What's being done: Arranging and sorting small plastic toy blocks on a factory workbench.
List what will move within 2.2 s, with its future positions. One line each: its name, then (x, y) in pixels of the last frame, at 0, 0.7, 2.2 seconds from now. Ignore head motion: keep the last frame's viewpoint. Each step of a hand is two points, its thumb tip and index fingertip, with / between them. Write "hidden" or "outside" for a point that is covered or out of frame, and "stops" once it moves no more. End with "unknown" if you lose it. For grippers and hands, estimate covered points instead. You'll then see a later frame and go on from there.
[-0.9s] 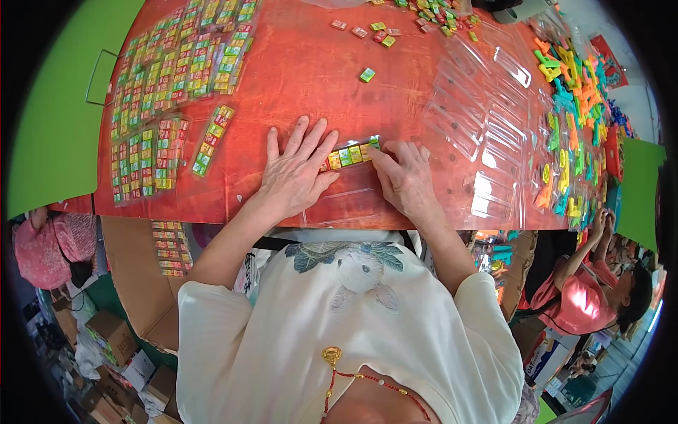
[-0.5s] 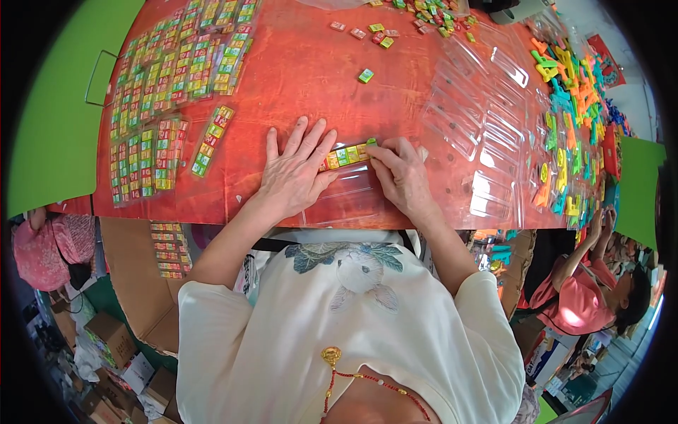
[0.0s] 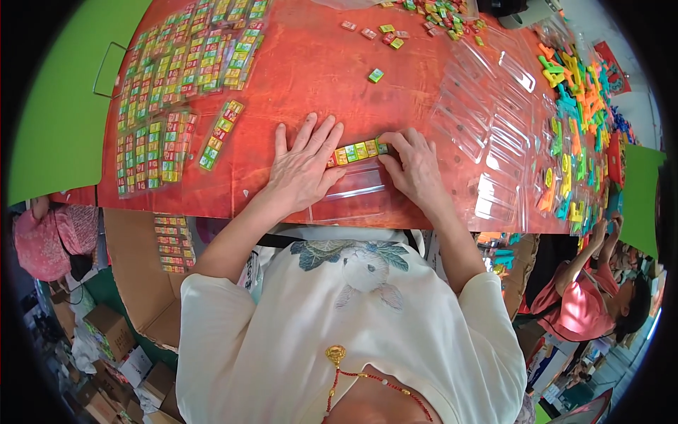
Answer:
clear plastic tray filled with colorful blocks: (355, 153) (325, 116) (207, 130)
empty clear plastic tray: (353, 181) (353, 181) (349, 126)
left hand: (338, 171)/(336, 125) (319, 140)/(324, 106) (336, 78)/(344, 47)
right hand: (384, 158)/(384, 141) (364, 126)/(357, 107) (373, 124)/(371, 98)

